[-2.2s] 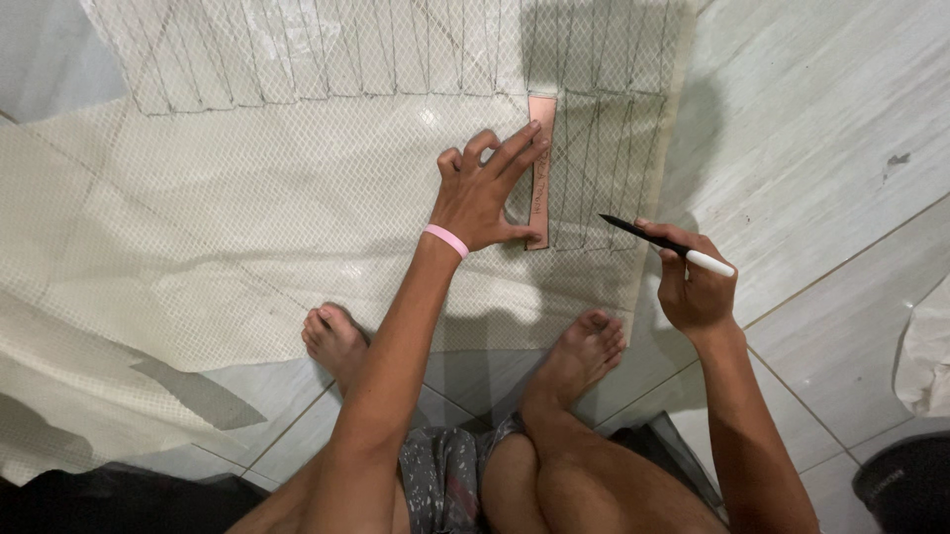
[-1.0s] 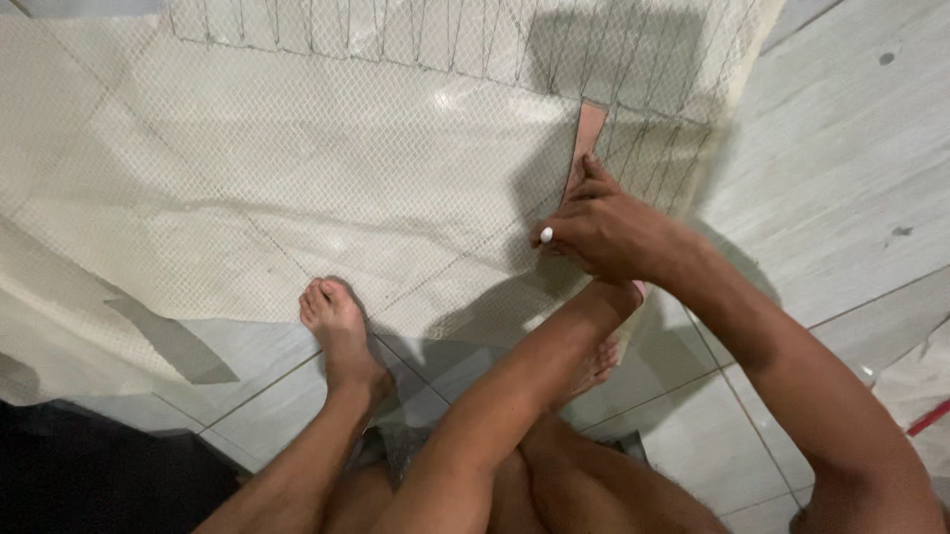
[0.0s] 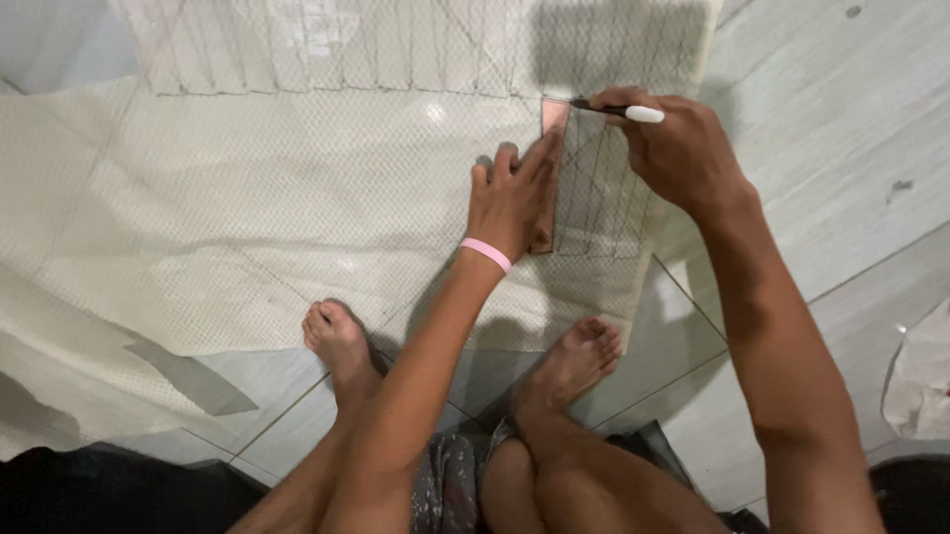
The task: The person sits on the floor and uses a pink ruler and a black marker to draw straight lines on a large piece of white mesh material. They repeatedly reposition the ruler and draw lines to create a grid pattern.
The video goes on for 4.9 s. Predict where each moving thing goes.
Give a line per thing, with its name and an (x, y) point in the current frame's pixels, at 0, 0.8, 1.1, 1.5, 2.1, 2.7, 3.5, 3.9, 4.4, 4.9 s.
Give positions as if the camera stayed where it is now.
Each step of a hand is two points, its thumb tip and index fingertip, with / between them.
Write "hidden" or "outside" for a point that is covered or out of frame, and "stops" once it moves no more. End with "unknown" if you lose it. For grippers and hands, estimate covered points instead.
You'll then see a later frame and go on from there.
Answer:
pink ruler template: (549, 178) (549, 178) (549, 177) (512, 178) (522, 175) (525, 176) (533, 149) (542, 156) (528, 171) (526, 174)
black marker with white cap: (617, 110) (561, 289) (598, 277) (621, 282) (634, 275) (637, 269) (618, 160) (501, 224) (537, 91) (585, 103)
left hand: (536, 238)/(551, 153) (535, 240)/(551, 150) (539, 241)/(550, 158) (506, 245)/(512, 164) (518, 253)/(528, 157) (517, 249)/(534, 160) (538, 192)/(553, 149) (569, 213)/(582, 168) (544, 214)/(563, 161) (517, 218)/(527, 152)
right hand: (614, 116)/(600, 107) (568, 299)/(555, 284) (593, 282)/(583, 265) (617, 277)/(609, 263) (634, 267)/(623, 254) (634, 260)/(624, 247) (604, 175)/(587, 158) (509, 242)/(514, 231) (541, 95)/(525, 86) (582, 110)/(573, 99)

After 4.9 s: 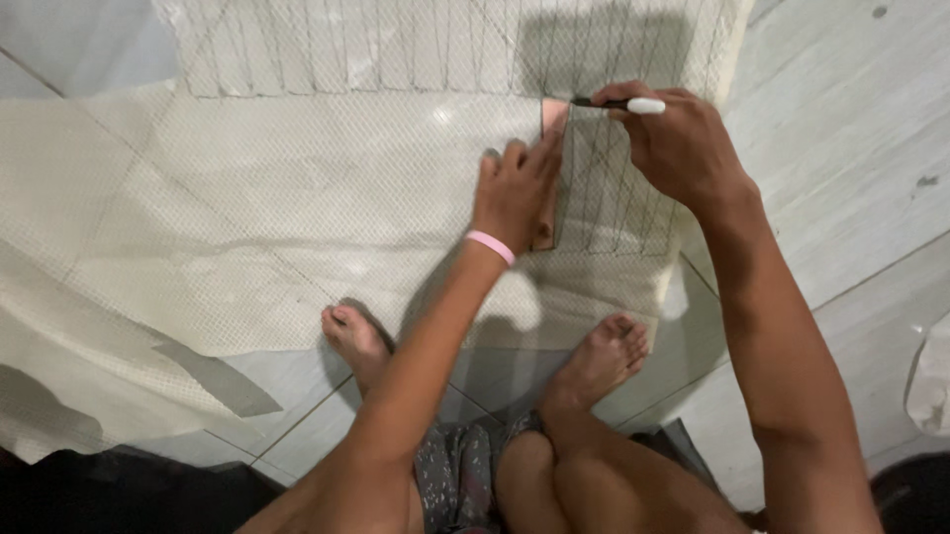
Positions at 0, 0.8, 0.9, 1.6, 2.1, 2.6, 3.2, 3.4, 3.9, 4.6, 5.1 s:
pink ruler template: (551, 175) (548, 175) (546, 175) (544, 174) (506, 189) (517, 181) (524, 175) (524, 177) (525, 175) (549, 152) (552, 153)
black marker with white cap: (617, 104) (563, 282) (576, 276) (592, 275) (648, 296) (645, 297) (650, 281) (651, 278) (656, 270) (536, 207) (529, 219)
left hand: (540, 218)/(552, 153) (538, 234)/(548, 156) (538, 234)/(547, 154) (536, 236)/(541, 155) (389, 261)/(416, 217) (500, 247)/(519, 156) (517, 250)/(526, 145) (517, 252)/(526, 148) (519, 255)/(528, 147) (592, 220)/(579, 192) (594, 235)/(593, 201)
right hand: (615, 111)/(605, 100) (577, 287)/(561, 277) (585, 278)/(568, 269) (589, 285)/(576, 266) (646, 292)/(635, 276) (645, 296)/(633, 283) (649, 277)/(640, 263) (647, 272)/(639, 259) (654, 264)/(645, 249) (541, 226)/(520, 222) (545, 231)/(522, 230)

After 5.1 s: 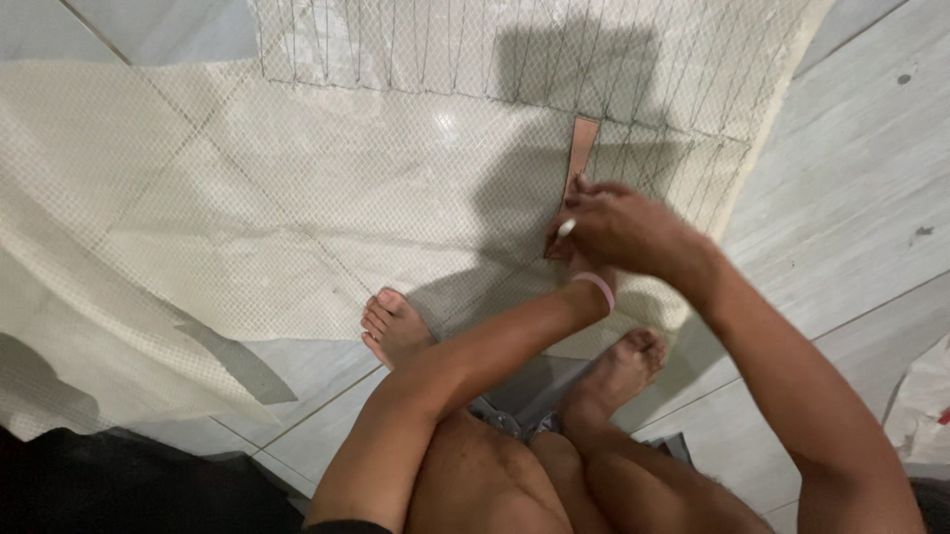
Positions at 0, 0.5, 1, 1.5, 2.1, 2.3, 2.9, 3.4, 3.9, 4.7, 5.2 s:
pink ruler template: (576, 171) (573, 160) (564, 189) (564, 190) (531, 185) (534, 184) (539, 184) (539, 183) (540, 186) (549, 166) (540, 181)
black marker with white cap: (564, 231) (613, 116) (607, 194) (567, 294) (625, 293) (621, 290) (629, 279) (636, 275) (641, 266) (522, 230) (564, 127)
left hand: (609, 252)/(609, 220) (585, 200)/(577, 173) (541, 238)/(567, 157) (544, 247)/(570, 156) (522, 248)/(537, 165) (519, 255)/(536, 164) (521, 257)/(544, 165) (521, 257)/(542, 167) (523, 258)/(546, 166) (596, 225)/(577, 204) (562, 227)/(569, 186)
right hand: (579, 244)/(556, 241) (621, 123)/(606, 107) (611, 200)/(597, 185) (580, 303)/(560, 287) (621, 293)/(612, 277) (618, 290)/(611, 273) (626, 277)/(620, 261) (634, 272)/(629, 258) (639, 263)/(635, 248) (531, 249)/(522, 240) (568, 140)/(554, 134)

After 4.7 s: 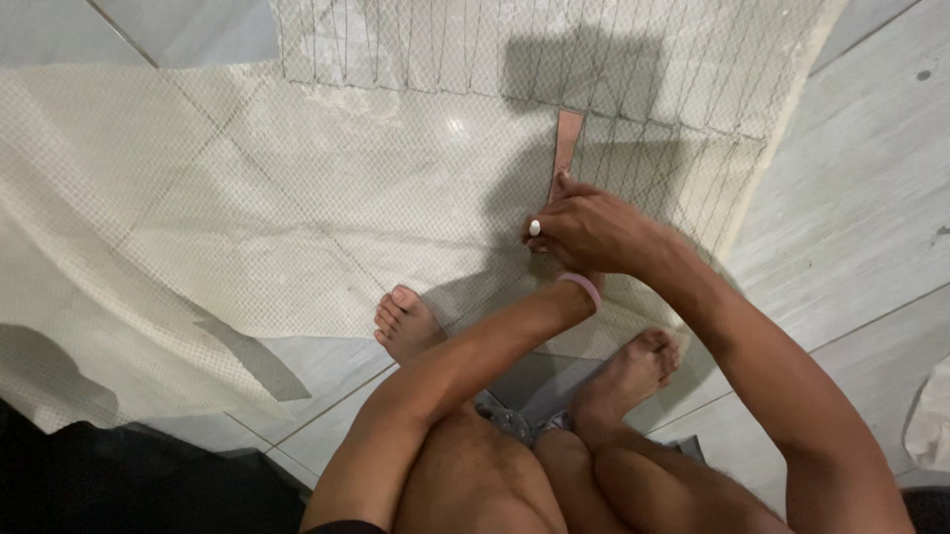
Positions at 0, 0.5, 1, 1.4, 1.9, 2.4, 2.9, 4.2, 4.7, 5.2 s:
pink ruler template: (561, 168) (554, 181) (561, 159) (560, 155) (555, 185) (553, 183) (532, 183) (529, 178) (529, 180) (539, 163)
black marker with white cap: (536, 230) (578, 127) (596, 110) (626, 125) (576, 291) (587, 279) (627, 305) (627, 290) (649, 266) (536, 195)
left hand: (609, 226)/(589, 205) (575, 228)/(582, 187) (571, 196)/(569, 182) (563, 189)/(563, 173) (538, 236)/(560, 146) (538, 244)/(559, 149) (522, 252)/(538, 158) (513, 252)/(536, 146) (515, 251)/(538, 145) (567, 232)/(569, 194)
right hand: (545, 248)/(536, 240) (582, 140)/(568, 134) (600, 113)/(585, 100) (622, 131)/(610, 125) (574, 300)/(564, 283) (582, 283)/(574, 270) (625, 308)/(623, 287) (628, 289)/(619, 275) (647, 261)/(639, 249) (537, 215)/(520, 203)

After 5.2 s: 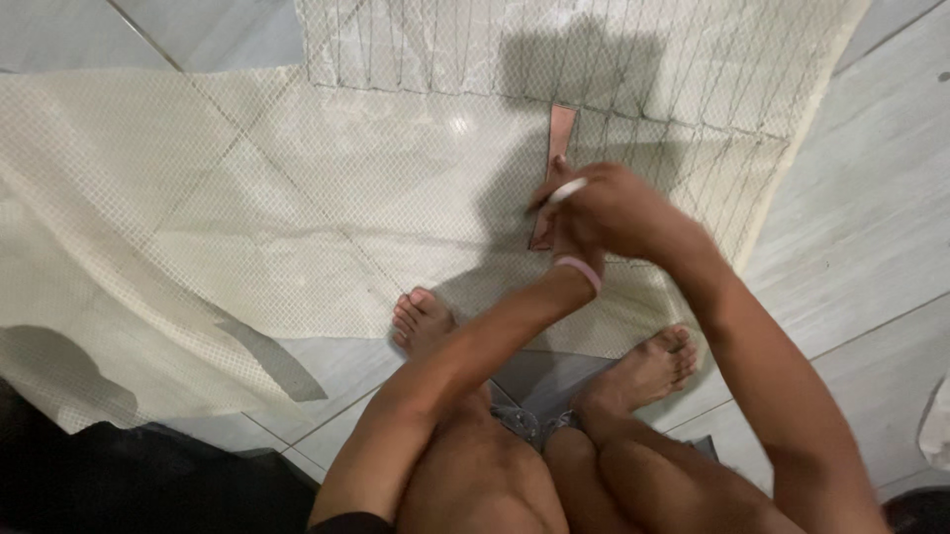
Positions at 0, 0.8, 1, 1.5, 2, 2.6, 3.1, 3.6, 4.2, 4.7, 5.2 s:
pink ruler template: (555, 163) (551, 174) (554, 163) (551, 177) (550, 177) (548, 174) (591, 213) (601, 319) (601, 319) (601, 319) (573, 266)
black marker with white cap: (558, 196) (582, 95) (590, 101) (586, 198) (550, 279) (765, 313) outside (843, 318) (648, 291) (648, 325) (655, 288)
left hand: (583, 231)/(584, 194) (571, 219)/(574, 179) (580, 196)/(569, 165) (530, 219)/(546, 155) (532, 227)/(544, 145) (538, 222)/(532, 174) (580, 216)/(570, 181) (401, 182)/(377, 160) (355, 332)/(322, 301) (383, 320)/(353, 300) (553, 297)/(568, 225)
right hand: (559, 215)/(542, 203) (588, 101)/(569, 93) (591, 110)/(578, 96) (585, 188)/(579, 185) (559, 286)/(548, 271) (753, 308)/(744, 296) outside (832, 341)/(852, 313) (610, 304)/(611, 287) (625, 323)/(624, 305) (652, 289)/(651, 277)

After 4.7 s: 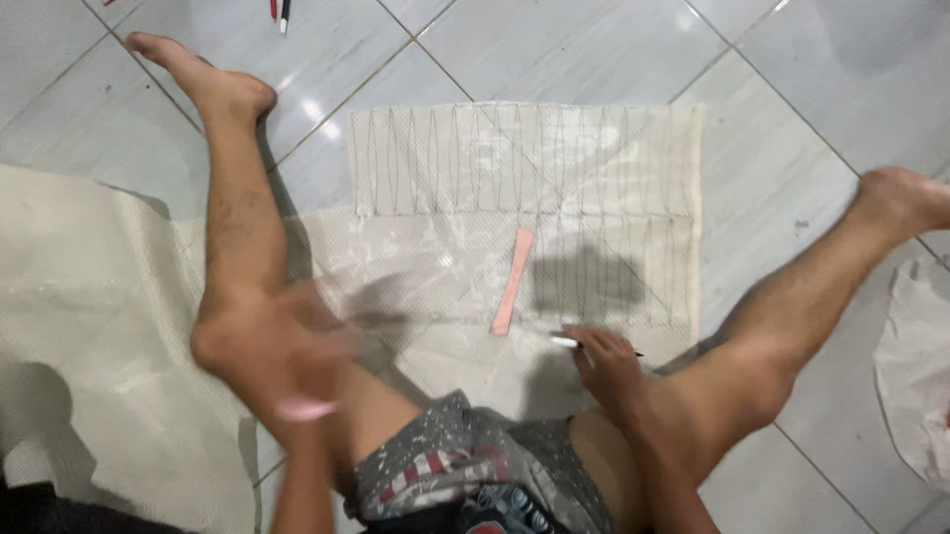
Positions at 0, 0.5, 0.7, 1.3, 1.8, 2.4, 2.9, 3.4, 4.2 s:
pink ruler template: (512, 280) (506, 276) (506, 270) (505, 268) (505, 267) (510, 251) (526, 269) (512, 268) (510, 260)
black marker with white cap: (594, 347) (593, 313) (597, 312) (601, 312) (606, 311) (630, 251) (511, 313) (526, 275) (541, 219)
left hand: (344, 324)/(318, 297) (508, 335)/(511, 266) (508, 333)/(512, 265) (509, 332)/(513, 261) (509, 331)/(514, 259) (522, 303)/(518, 263) (591, 320)/(572, 289) (534, 318)/(545, 278) (520, 285)/(519, 252)
right hand: (574, 349)/(569, 330) (592, 316)/(587, 302) (595, 314)/(589, 302) (599, 311)/(593, 299) (600, 309)/(596, 298) (628, 253)/(617, 247) (515, 328)/(508, 322) (529, 280)/(523, 277) (547, 229)/(536, 218)

